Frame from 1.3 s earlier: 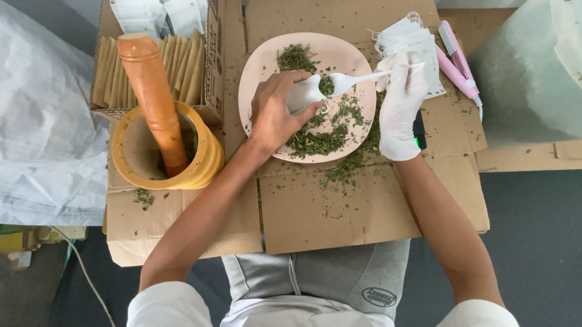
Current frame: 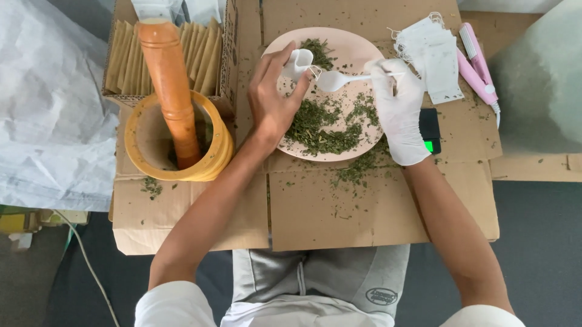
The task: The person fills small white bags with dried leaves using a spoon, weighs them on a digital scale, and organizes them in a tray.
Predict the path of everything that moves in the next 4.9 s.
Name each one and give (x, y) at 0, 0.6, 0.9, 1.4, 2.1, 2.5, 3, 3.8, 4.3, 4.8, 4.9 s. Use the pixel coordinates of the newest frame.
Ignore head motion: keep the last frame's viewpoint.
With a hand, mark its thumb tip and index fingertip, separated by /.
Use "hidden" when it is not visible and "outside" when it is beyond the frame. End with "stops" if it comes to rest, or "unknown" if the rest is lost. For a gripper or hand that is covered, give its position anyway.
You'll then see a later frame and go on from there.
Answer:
white plastic spoon: (350, 79) (341, 96) (338, 105) (333, 83) (347, 84) (344, 103) (354, 87) (353, 110) (349, 97) (377, 67) (377, 68)
small white drawstring bag: (297, 64) (295, 61) (296, 63) (289, 59) (285, 57) (287, 59) (289, 59) (295, 67) (299, 69) (314, 81) (316, 83)
left hand: (306, 69)/(291, 46) (301, 68)/(289, 43) (299, 67)/(292, 46) (295, 62)/(287, 45) (294, 62)/(284, 45) (296, 61)/(285, 47) (298, 63)/(287, 47) (311, 73)/(288, 44) (314, 77)/(294, 46) (327, 93)/(319, 58) (328, 95)/(321, 62)
right hand: (374, 70)/(368, 67) (372, 79)/(359, 85) (366, 84)/(354, 92) (354, 85)/(349, 80) (373, 78)/(367, 77) (361, 91)/(361, 91) (370, 82)/(376, 78) (371, 100)/(366, 99) (368, 86)/(369, 85) (407, 64)/(413, 60) (406, 68)/(409, 63)

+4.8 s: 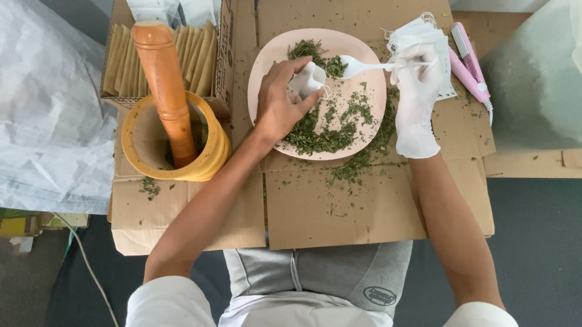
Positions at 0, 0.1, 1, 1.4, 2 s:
white plastic spoon: (368, 66) (369, 67) (344, 87) (364, 59) (318, 99)
small white drawstring bag: (307, 81) (309, 83) (308, 87) (297, 75) (285, 62)
left hand: (321, 92)/(311, 59) (321, 94)/(314, 62) (321, 101)/(311, 63) (304, 76)/(296, 52) (291, 67)/(275, 44)
right hand: (398, 63)/(403, 59) (396, 67)/(399, 62) (361, 89)/(363, 91) (384, 70)/(381, 66) (336, 95)/(326, 94)

